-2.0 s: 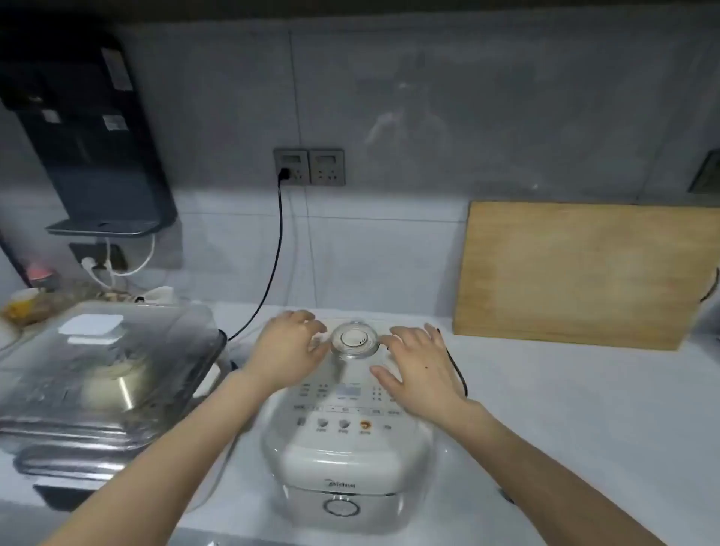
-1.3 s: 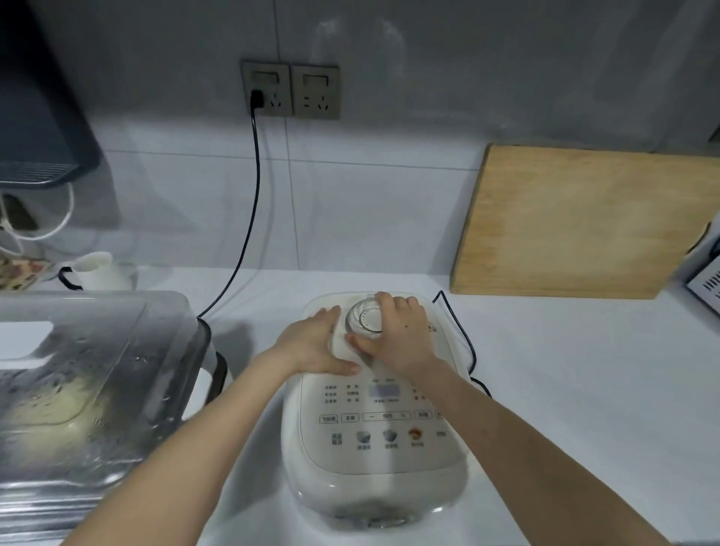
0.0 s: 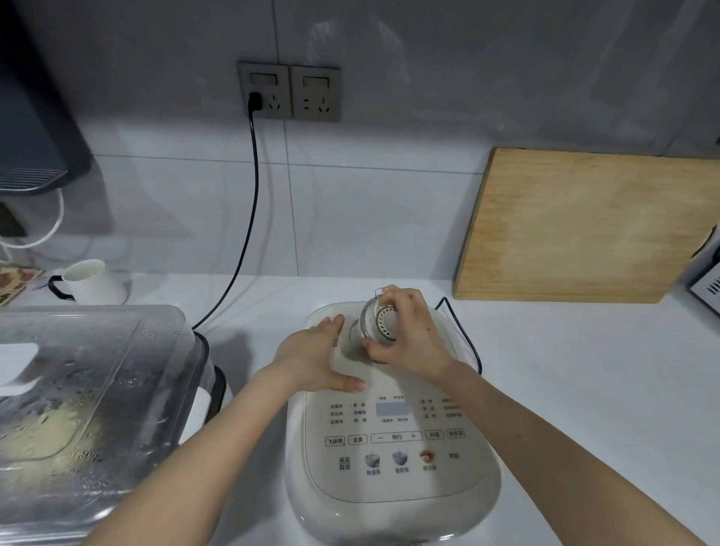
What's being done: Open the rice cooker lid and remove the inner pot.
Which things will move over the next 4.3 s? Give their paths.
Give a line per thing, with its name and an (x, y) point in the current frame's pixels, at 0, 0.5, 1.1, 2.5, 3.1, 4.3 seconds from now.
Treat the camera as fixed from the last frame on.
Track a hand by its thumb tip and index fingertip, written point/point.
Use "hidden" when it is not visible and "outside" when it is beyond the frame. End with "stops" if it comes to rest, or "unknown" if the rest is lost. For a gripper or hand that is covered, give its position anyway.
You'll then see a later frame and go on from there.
round perforated steam valve cap: (381, 322) (526, 363) (592, 459) (598, 477) stops
white rice cooker lid: (389, 412) (389, 412) (389, 412) (389, 412) (400, 283) (389, 264)
inner pot with cream interior: hidden hidden hidden hidden (401, 462) (386, 396)
left hand: (365, 384)/(343, 307) (424, 395)/(419, 338) (517, 482)/(461, 399) outside/(364, 469) (331, 321)/(315, 273) (304, 395)/(299, 399)
right hand: (362, 342)/(379, 304) (493, 372)/(523, 343) (565, 459)/(586, 436) outside/(425, 468) (481, 436)/(487, 403) (466, 403)/(478, 397)

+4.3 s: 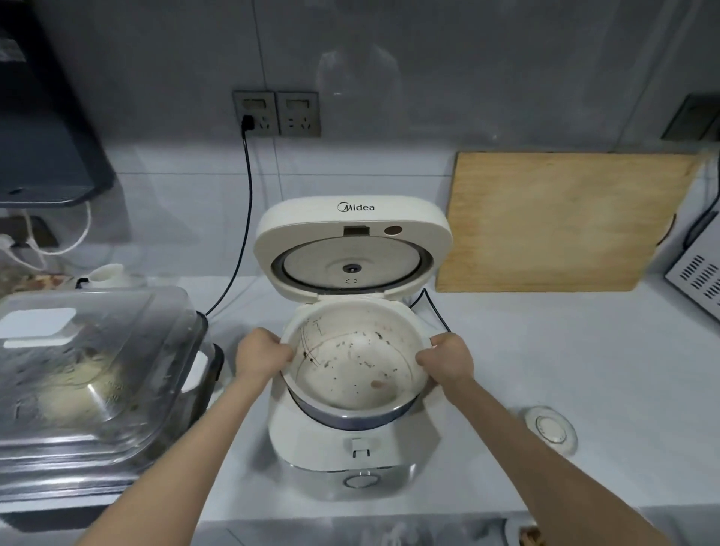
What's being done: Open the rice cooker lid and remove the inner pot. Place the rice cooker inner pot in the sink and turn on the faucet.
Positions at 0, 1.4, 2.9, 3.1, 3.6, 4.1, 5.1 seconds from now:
inner pot with cream interior: (356, 360) outside outside outside outside outside outside
left hand: (286, 358)/(279, 358) outside outside outside outside outside outside
right hand: (421, 362)/(429, 356) outside unknown

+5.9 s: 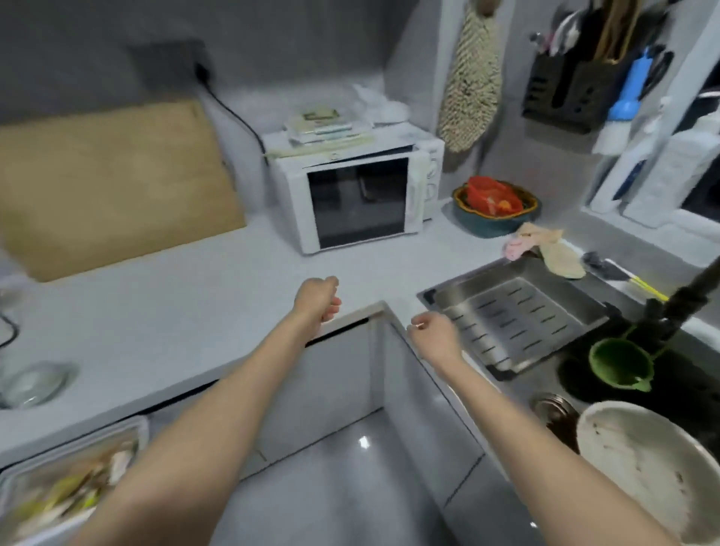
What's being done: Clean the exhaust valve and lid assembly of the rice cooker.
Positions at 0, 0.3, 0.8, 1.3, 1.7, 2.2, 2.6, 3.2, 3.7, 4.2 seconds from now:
round perforated steam valve cap: (34, 384) (34, 384) (14, 386) (160, 368) (293, 353) (480, 330) (580, 364) (657, 387) (650, 383) (626, 385)
round steam valve base with dark ring: hidden hidden hidden hidden hidden hidden (591, 373) (664, 387) (661, 383) (677, 423)
left hand: (335, 284)/(337, 292) (123, 351)/(117, 358) (26, 400)/(1, 379) (59, 386)/(49, 348) (218, 319)/(228, 268) (460, 352)/(500, 302) (578, 384)/(617, 355) (677, 374)/(677, 376) (676, 364)/(684, 368) (638, 360)/(651, 383)
right hand: (411, 328)/(408, 325) (216, 347)/(212, 345) (48, 373)/(53, 369) (99, 356)/(105, 354) (203, 303)/(212, 305) (456, 334)/(462, 334) (619, 362)/(572, 358) (682, 374)/(645, 365) (683, 360)/(666, 365) (697, 413)/(672, 411)

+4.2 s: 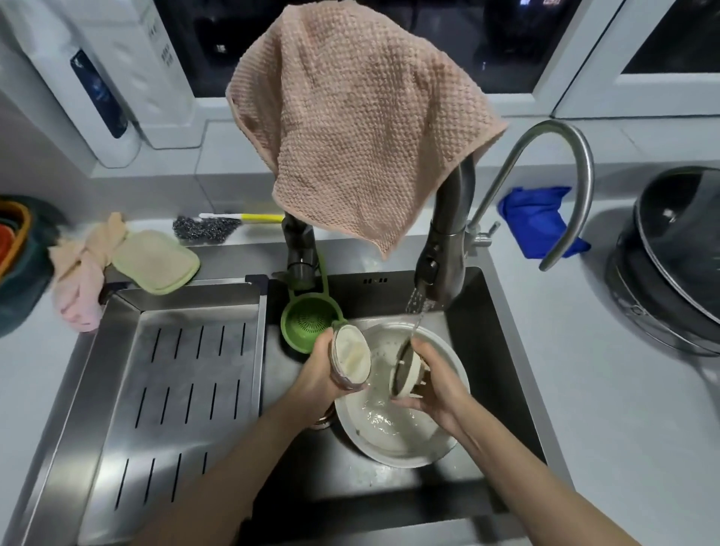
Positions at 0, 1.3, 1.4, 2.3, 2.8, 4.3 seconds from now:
round perforated steam valve cap: (350, 357) (276, 355) (248, 351) (71, 322) (158, 337) (383, 345)
round steam valve base with dark ring: (407, 370) (384, 392) stops
pale green sponge pad: (155, 261) (155, 261) (155, 261) (147, 259) (284, 338) (399, 344)
left hand: (337, 329)/(362, 341) (285, 341)/(289, 338) (258, 335)/(262, 333) (101, 310)/(116, 306) (164, 292)/(194, 304) (377, 318)/(398, 335)
right hand: (407, 342)/(394, 356) (347, 364)/(343, 376) (321, 355)/(316, 364) (171, 272)/(164, 261) (289, 322)/(291, 325) (411, 370)/(400, 362)

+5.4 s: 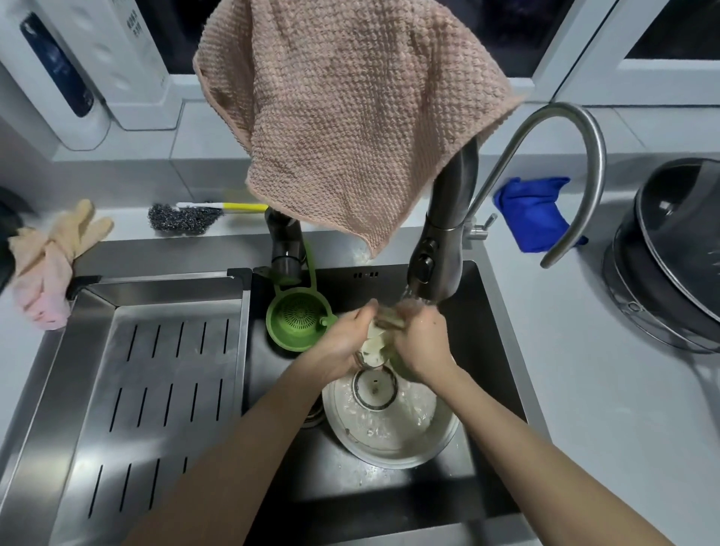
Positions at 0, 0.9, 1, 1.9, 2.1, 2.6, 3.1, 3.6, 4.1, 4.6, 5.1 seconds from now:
round perforated steam valve cap: (376, 343) (357, 320) (359, 326) (400, 283) (371, 318) (382, 339) (369, 331) (365, 325) (383, 331) (384, 324) (398, 342)
pale green sponge pad: (393, 326) (361, 363) (364, 370) (379, 370) (421, 337) (403, 335) (405, 340) (406, 346) (409, 341) (394, 356) (427, 344)
left hand: (374, 302)/(396, 325) (341, 297)/(361, 310) (346, 304)/(364, 311) (384, 247)/(406, 263) (367, 282)/(380, 299) (389, 299)/(400, 310) (369, 300)/(387, 316) (336, 308)/(370, 316) (371, 312)/(391, 318) (362, 311)/(383, 318) (387, 323)/(400, 330)
right hand: (393, 323)/(383, 313) (357, 366)/(370, 327) (358, 364)/(375, 326) (385, 394)/(377, 376) (424, 342)/(422, 323) (403, 316)/(396, 318) (377, 324)/(370, 315) (398, 328)/(390, 337) (393, 339)/(387, 332) (396, 340)/(383, 335) (416, 318)/(417, 313)

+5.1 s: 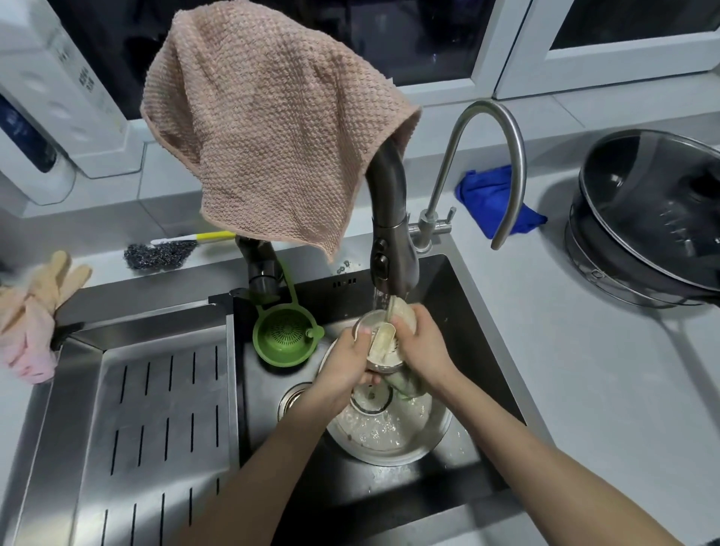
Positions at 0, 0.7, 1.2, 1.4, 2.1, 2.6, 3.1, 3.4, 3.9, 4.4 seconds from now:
round perforated steam valve cap: (381, 341) (386, 344) (378, 343) (373, 346) (246, 335) (199, 390) (195, 401) stops
round steam valve base with dark ring: (371, 395) (371, 395) (371, 395) (371, 395) (371, 395) (371, 395) (371, 395) (371, 395) (382, 389) (364, 374)
pale green sponge pad: (404, 338) (421, 330) (404, 330) (395, 337) (392, 355) (367, 373) (408, 366) (415, 373) (415, 366) (365, 359)
left hand: (367, 324)/(382, 329) (380, 345)/(378, 335) (371, 348)/(377, 335) (371, 350)/(370, 322) (228, 343)/(221, 325) (186, 399)/(175, 391) (300, 362)/(304, 349) (363, 378)/(360, 361) (363, 393)/(371, 381) (350, 338)/(379, 352)
right hand: (393, 316)/(394, 310) (396, 333)/(395, 327) (405, 342)/(394, 321) (402, 352)/(380, 324) (388, 357)/(378, 347) (349, 360)/(353, 370) (402, 362)/(407, 351) (408, 367)/(414, 356) (412, 367)/(409, 345) (371, 376)/(348, 361)

